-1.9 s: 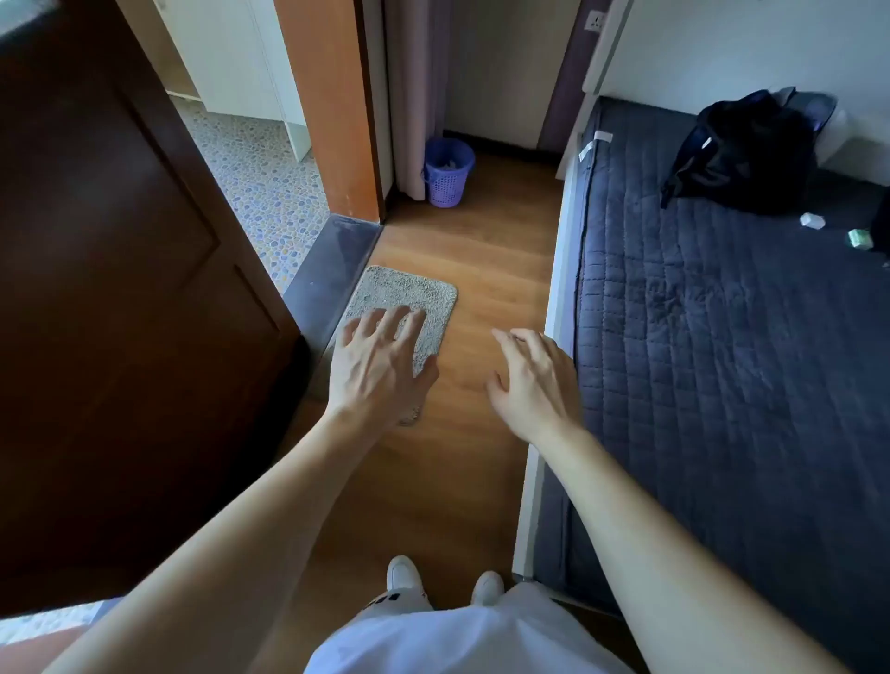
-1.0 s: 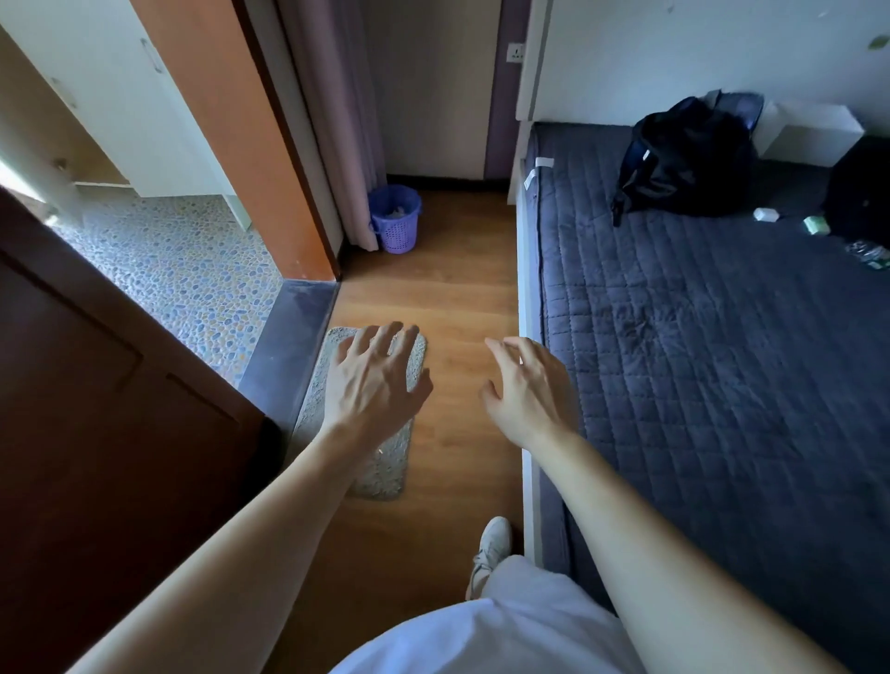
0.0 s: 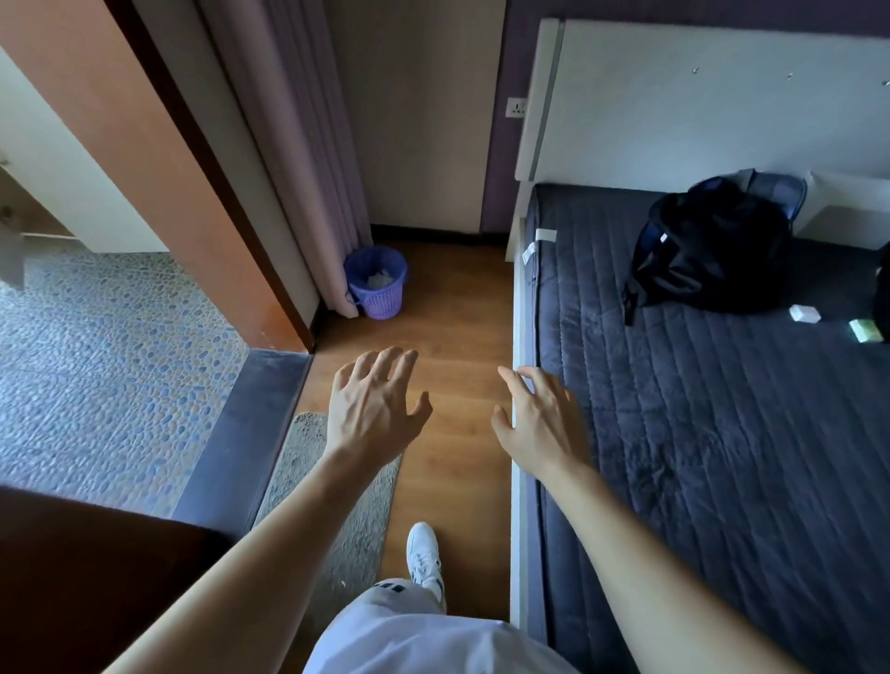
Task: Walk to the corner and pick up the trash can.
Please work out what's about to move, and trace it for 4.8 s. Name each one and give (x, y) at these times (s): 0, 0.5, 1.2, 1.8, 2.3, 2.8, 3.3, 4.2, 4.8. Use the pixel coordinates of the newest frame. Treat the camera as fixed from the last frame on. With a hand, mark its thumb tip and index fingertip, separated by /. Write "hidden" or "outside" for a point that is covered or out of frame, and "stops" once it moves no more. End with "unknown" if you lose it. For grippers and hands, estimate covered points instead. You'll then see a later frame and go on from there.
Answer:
left hand: (423, 399)/(409, 359) (417, 267)/(406, 242) (475, 157)/(461, 149) (452, 119)/(439, 114) (403, 87)/(390, 90) (369, 113)/(350, 114) (362, 120)/(345, 130) (352, 233)/(339, 237) (353, 286)/(350, 292)
right hand: (500, 414)/(507, 378) (471, 286)/(478, 262) (513, 167)/(515, 152) (486, 129)/(485, 116) (436, 92)/(433, 82) (398, 97)/(387, 88) (400, 117)/(389, 109) (396, 206)/(392, 198) (402, 262)/(400, 252)

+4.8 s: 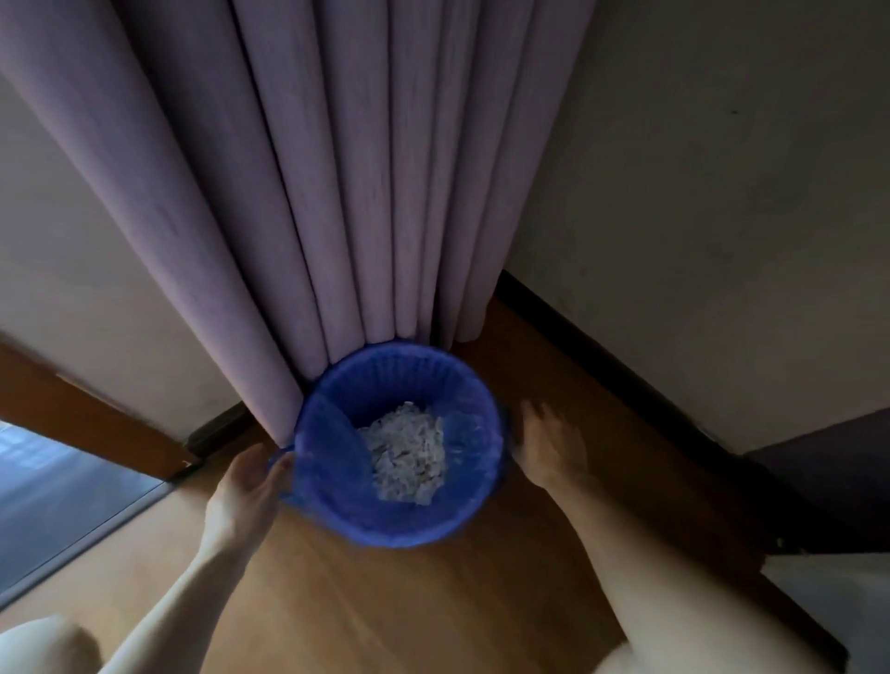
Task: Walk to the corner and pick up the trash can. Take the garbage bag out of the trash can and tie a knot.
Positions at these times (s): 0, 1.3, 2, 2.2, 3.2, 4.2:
blue plastic garbage bag: (399, 445) (395, 481) (395, 477) (397, 475) (438, 508) (431, 494)
left hand: (296, 454)/(287, 453) (292, 422)/(307, 425) (317, 408)/(341, 410) (334, 434)/(353, 432) (366, 431)/(373, 445) (449, 466)/(426, 396)
right hand: (505, 442)/(520, 403) (489, 362)/(469, 374) (473, 360)/(462, 378) (472, 380)/(466, 395) (552, 378)/(533, 410) (408, 413)/(402, 403)

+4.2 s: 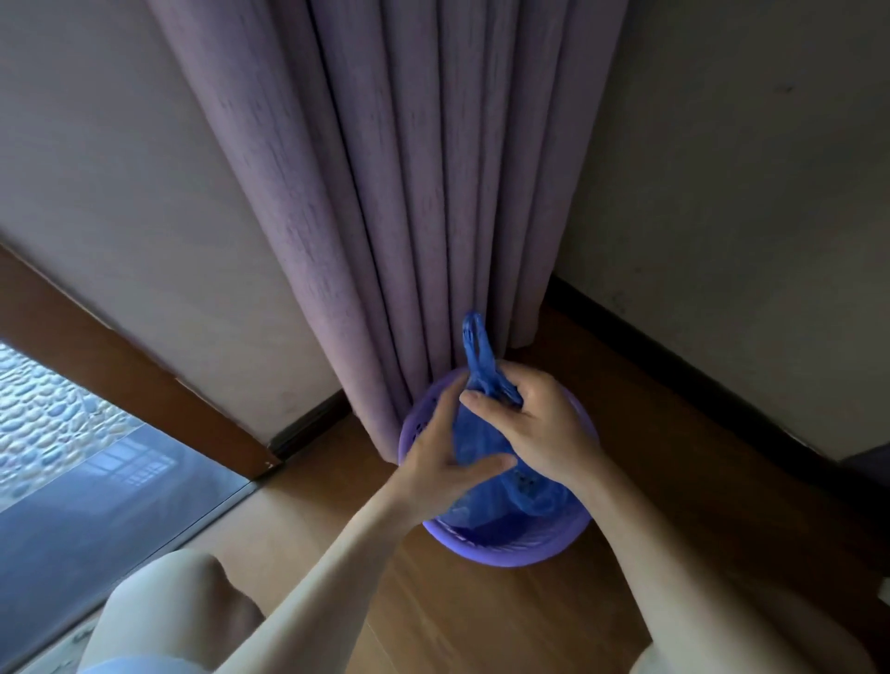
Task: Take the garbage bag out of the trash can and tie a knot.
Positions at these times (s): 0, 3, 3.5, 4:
blue plastic garbage bag: (494, 466) (517, 480) (522, 482) (517, 488)
left hand: (509, 452)/(483, 388) (499, 436)/(507, 402) (500, 444)/(505, 423) (509, 451)/(513, 437)

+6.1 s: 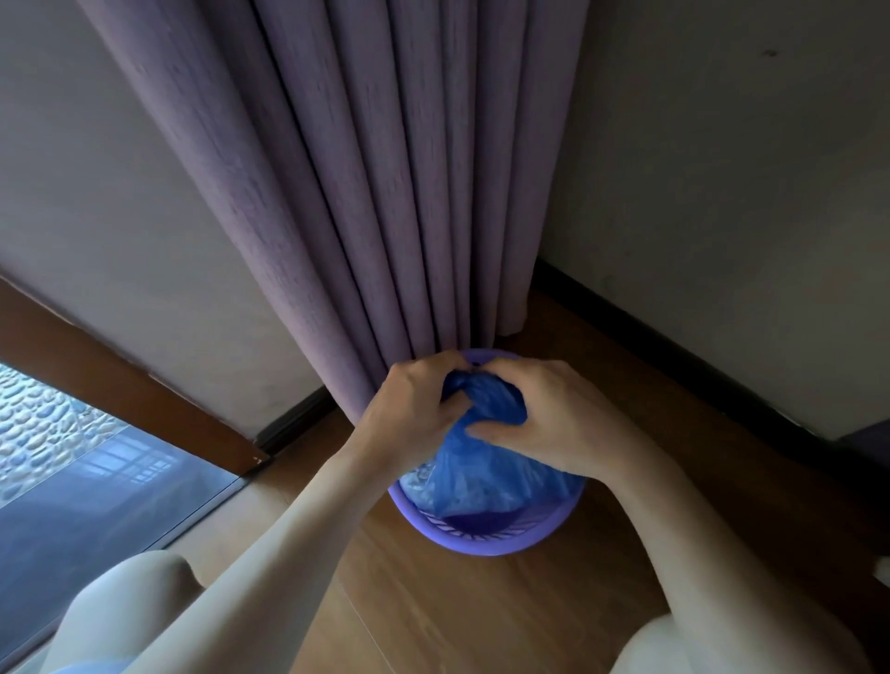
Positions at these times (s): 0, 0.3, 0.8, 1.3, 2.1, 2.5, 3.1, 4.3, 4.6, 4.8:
blue plastic garbage bag: (484, 459) (489, 458) (470, 456) (470, 458) (474, 445) (476, 453) (468, 446) (464, 453) (465, 456) (470, 443)
left hand: (461, 388)/(471, 384) (484, 396)/(490, 407) (472, 425)/(484, 413) (457, 417)/(474, 369) (423, 416)/(409, 425) (413, 443)/(386, 464) (369, 385)/(368, 402) (362, 386)/(361, 402) (427, 370)/(429, 393) (436, 350)/(437, 378)
right hand: (469, 426)/(467, 382) (503, 386)/(484, 372) (488, 402)/(471, 387) (474, 415)/(467, 392) (521, 377)/(529, 411) (545, 414)/(564, 418) (618, 315)/(617, 348) (576, 344)/(557, 348) (511, 354)/(513, 381) (516, 341)/(508, 356)

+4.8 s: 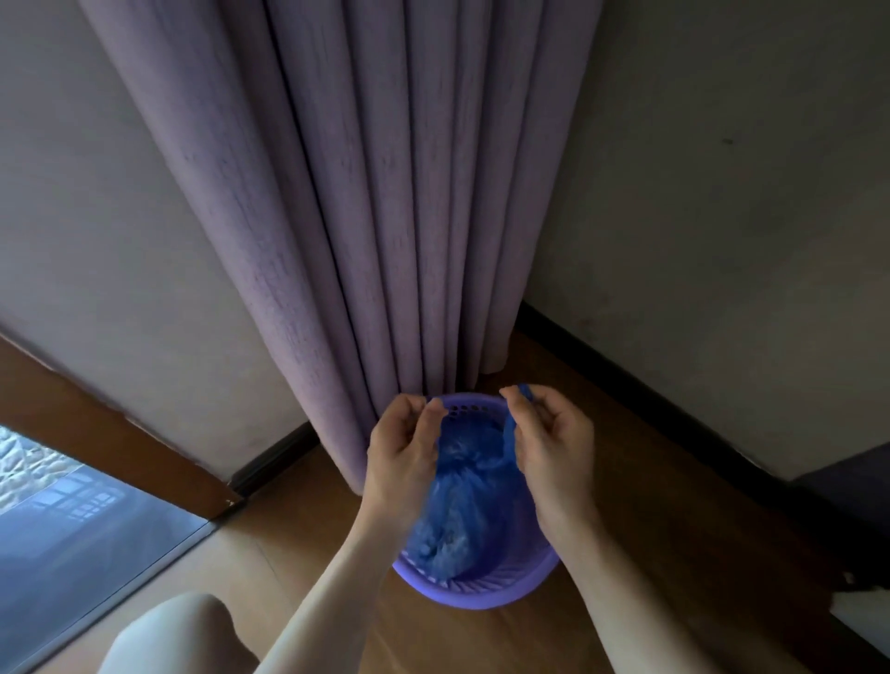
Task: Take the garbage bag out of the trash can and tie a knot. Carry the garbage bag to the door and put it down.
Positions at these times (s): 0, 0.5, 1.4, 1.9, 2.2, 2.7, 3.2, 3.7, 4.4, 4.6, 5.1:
blue plastic garbage bag: (467, 497) outside hidden hidden hidden hidden hidden hidden hidden hidden hidden
left hand: (434, 402)/(434, 429) outside unknown
right hand: (512, 396)/(504, 410) outside unknown

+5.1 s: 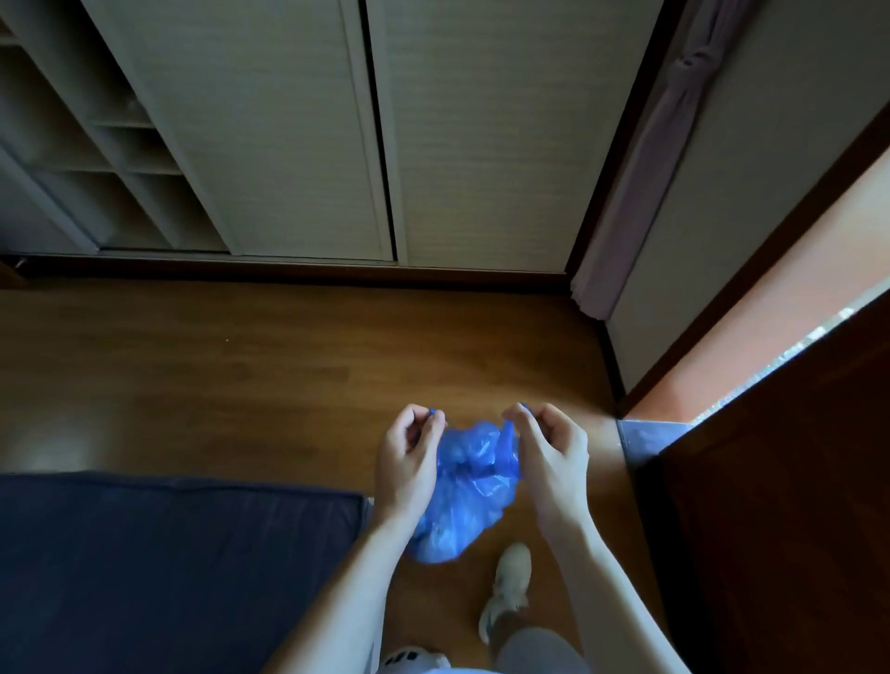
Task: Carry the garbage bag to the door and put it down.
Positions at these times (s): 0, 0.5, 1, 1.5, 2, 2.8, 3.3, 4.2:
blue plastic garbage bag: (464, 489) (461, 306) (372, 264) (212, 238) (97, 234) outside outside outside
left hand: (439, 413)/(437, 440) (416, 265)/(417, 283) (319, 236)/(332, 251) (154, 236)/(167, 241) (21, 222)/(45, 232) outside outside outside
right hand: (512, 409)/(509, 434) (481, 242)/(479, 257) (377, 209)/(384, 225) (202, 192)/(202, 201) (90, 189)/(90, 197) outside outside outside

